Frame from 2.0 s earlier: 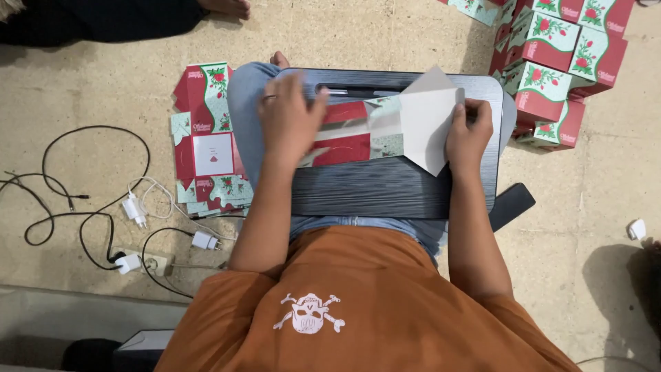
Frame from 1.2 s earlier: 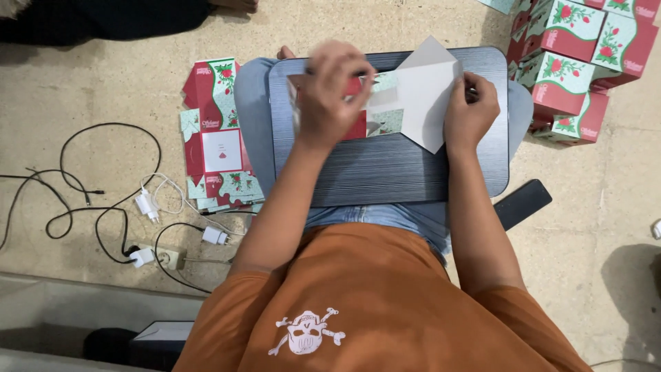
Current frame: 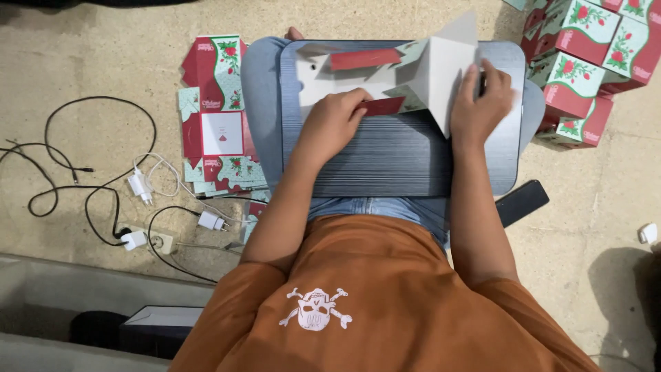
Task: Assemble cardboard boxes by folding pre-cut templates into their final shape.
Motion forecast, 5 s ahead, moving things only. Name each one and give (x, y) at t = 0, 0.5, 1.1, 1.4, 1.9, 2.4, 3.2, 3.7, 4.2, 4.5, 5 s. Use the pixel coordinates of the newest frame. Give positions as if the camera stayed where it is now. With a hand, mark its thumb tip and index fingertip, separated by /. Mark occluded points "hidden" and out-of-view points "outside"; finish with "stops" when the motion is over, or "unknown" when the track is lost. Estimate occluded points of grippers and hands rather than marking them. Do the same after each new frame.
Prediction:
red and mint floral cardboard box: (387, 79) (414, 63) (423, 63) (427, 63) (434, 59) (437, 62) (425, 55) (415, 66) (421, 66) (417, 75) (409, 79)
left hand: (364, 110)/(370, 107) (391, 94)/(393, 81) (400, 96)/(403, 86) (401, 100)/(404, 88) (413, 142)/(425, 138) (454, 208)/(450, 204) (314, 222)/(308, 228) (341, 110)/(337, 113) (417, 61)/(436, 13) (408, 21)/outside outside/(393, 19)
right hand: (476, 68)/(483, 60) (440, 84)/(484, 59) (445, 93)/(472, 66) (437, 92)/(455, 68) (421, 97)/(421, 85) (430, 92)/(425, 79) (417, 89)/(413, 70) (409, 98)/(405, 78) (415, 104)/(407, 91) (417, 106)/(410, 94) (417, 108)/(408, 96)

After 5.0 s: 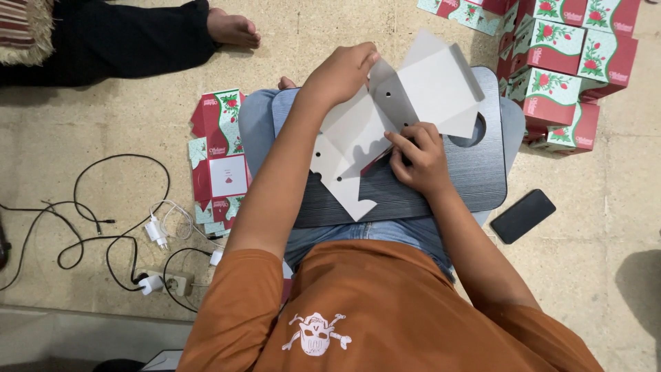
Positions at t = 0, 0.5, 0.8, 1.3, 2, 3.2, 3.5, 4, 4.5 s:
red and mint floral cardboard box: (387, 119) (390, 112) (409, 97) (404, 102) (410, 99) (413, 93) (413, 94) (418, 92) (407, 105)
left hand: (376, 53)/(365, 71) (365, 63)/(362, 74) (382, 115)/(385, 101) (354, 171)/(349, 125) (335, 154)/(343, 146) (373, 135)/(377, 131) (372, 135)/(371, 135) (382, 140)/(398, 116) (339, 126)/(335, 107)
right hand: (399, 143)/(389, 134) (399, 139)/(396, 134) (408, 133)/(399, 115) (412, 137)/(394, 118) (412, 134)/(399, 120) (405, 132)/(395, 126) (397, 135)/(391, 126) (396, 136)/(390, 128) (373, 175)/(403, 152)

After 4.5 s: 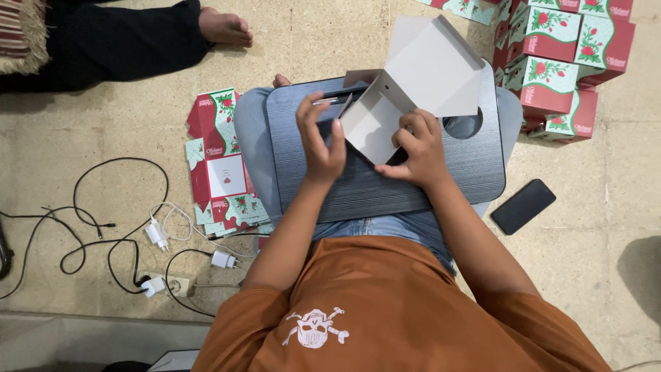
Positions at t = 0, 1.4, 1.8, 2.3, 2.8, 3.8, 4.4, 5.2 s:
red and mint floral cardboard box: (403, 98) (353, 83) (359, 80) (361, 78) (364, 82) (360, 85) (367, 83) (380, 82)
left hand: (335, 123)/(329, 103) (352, 151)/(348, 150) (342, 143)/(350, 137) (372, 125)/(363, 97) (364, 122)/(370, 114) (364, 125)/(373, 119) (350, 150)/(367, 135) (312, 114)/(326, 110)
right hand: (371, 171)/(400, 147) (397, 126)/(393, 121) (417, 113)/(408, 105) (402, 122)/(399, 122) (411, 115)/(415, 118) (402, 121)/(408, 124) (403, 120)/(392, 109) (430, 113)/(418, 105)

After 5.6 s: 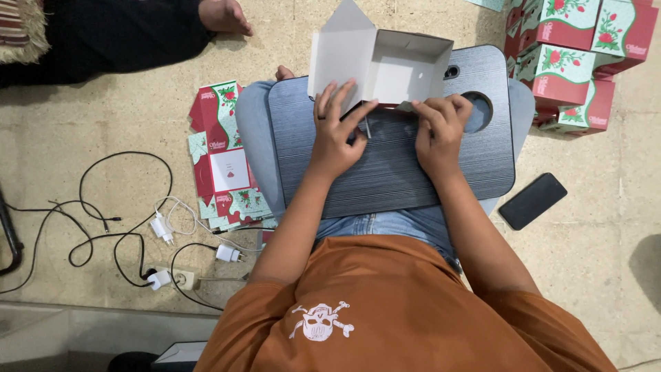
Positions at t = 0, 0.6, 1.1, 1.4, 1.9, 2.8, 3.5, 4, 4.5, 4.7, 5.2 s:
red and mint floral cardboard box: (387, 68) (369, 77) (371, 79) (368, 79) (369, 79) (374, 78) (384, 116) (386, 103) (393, 67) (384, 86) (371, 97)
left hand: (359, 128)/(377, 101) (360, 112)/(355, 112) (371, 119)/(368, 115) (375, 123)/(369, 126) (371, 119)/(380, 104) (357, 115)/(336, 88) (334, 107)/(331, 91) (337, 106)/(338, 85) (395, 147)/(360, 90) (393, 141)/(359, 92) (383, 147)/(337, 88)
right hand: (426, 108)/(414, 101) (410, 116)/(396, 113) (406, 118)/(396, 114) (401, 119)/(398, 116) (398, 122)/(395, 118) (384, 167)/(378, 141) (440, 113)/(425, 102) (407, 98)/(424, 65) (426, 93)/(432, 76) (416, 109)/(411, 102) (401, 148)/(396, 99)

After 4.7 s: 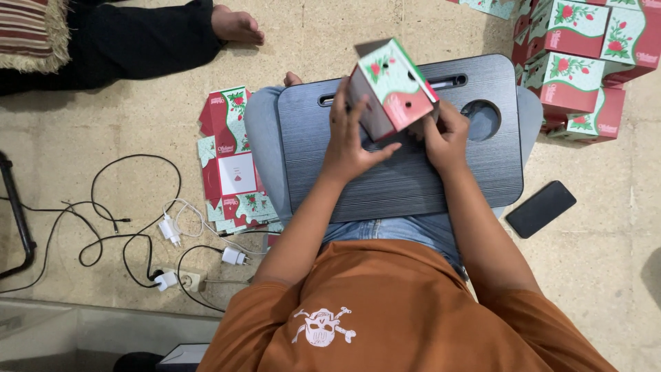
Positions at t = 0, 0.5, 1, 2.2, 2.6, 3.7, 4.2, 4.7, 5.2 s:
red and mint floral cardboard box: (393, 89) (380, 100) (390, 98) (392, 115) (393, 118) (394, 112) (381, 110) (373, 110) (370, 117)
left hand: (401, 144)/(368, 95) (391, 150)/(346, 90) (389, 151)/(345, 93) (397, 159)/(366, 111) (397, 163)/(379, 116) (393, 159)/(366, 107) (382, 155)/(347, 94) (361, 146)/(330, 90) (342, 143)/(341, 88)
right hand: (425, 112)/(420, 105) (410, 150)/(405, 102) (405, 126)/(413, 108) (416, 148)/(439, 90) (417, 154)/(419, 119) (424, 148)/(421, 103) (408, 153)/(405, 107) (402, 158)/(393, 112) (379, 165)/(393, 111)

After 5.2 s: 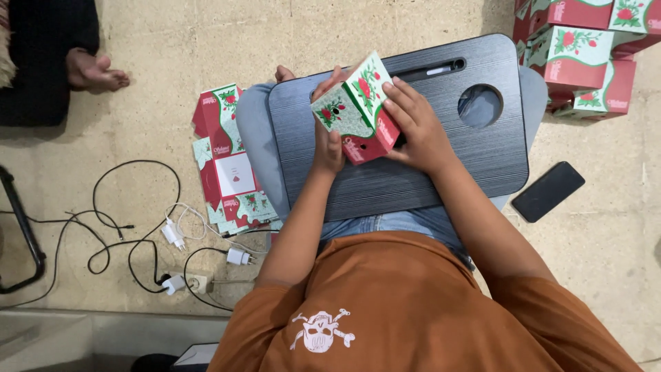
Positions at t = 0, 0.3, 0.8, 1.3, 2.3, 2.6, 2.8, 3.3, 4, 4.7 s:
red and mint floral cardboard box: (357, 109) (368, 103) (382, 113) (357, 79) (635, 87) (626, 78) (621, 75) (635, 72) stops
left hand: (331, 137)/(327, 78) (335, 118)/(332, 82) (342, 111)/(338, 109) (325, 112)/(309, 83) (387, 127)/(386, 122) (380, 125)/(385, 125) (384, 126)/(385, 126) (389, 126)/(385, 126) (380, 120)/(381, 121) (236, 133)/(212, 125)
right hand: (372, 157)/(382, 99) (392, 141)/(395, 95) (400, 122)/(397, 100) (379, 143)/(397, 75) (639, 107)/(637, 105) (616, 99)/(636, 108) (615, 94)/(632, 107) (568, 97)/(548, 101) (558, 83)/(563, 74) (447, 66)/(453, 50)

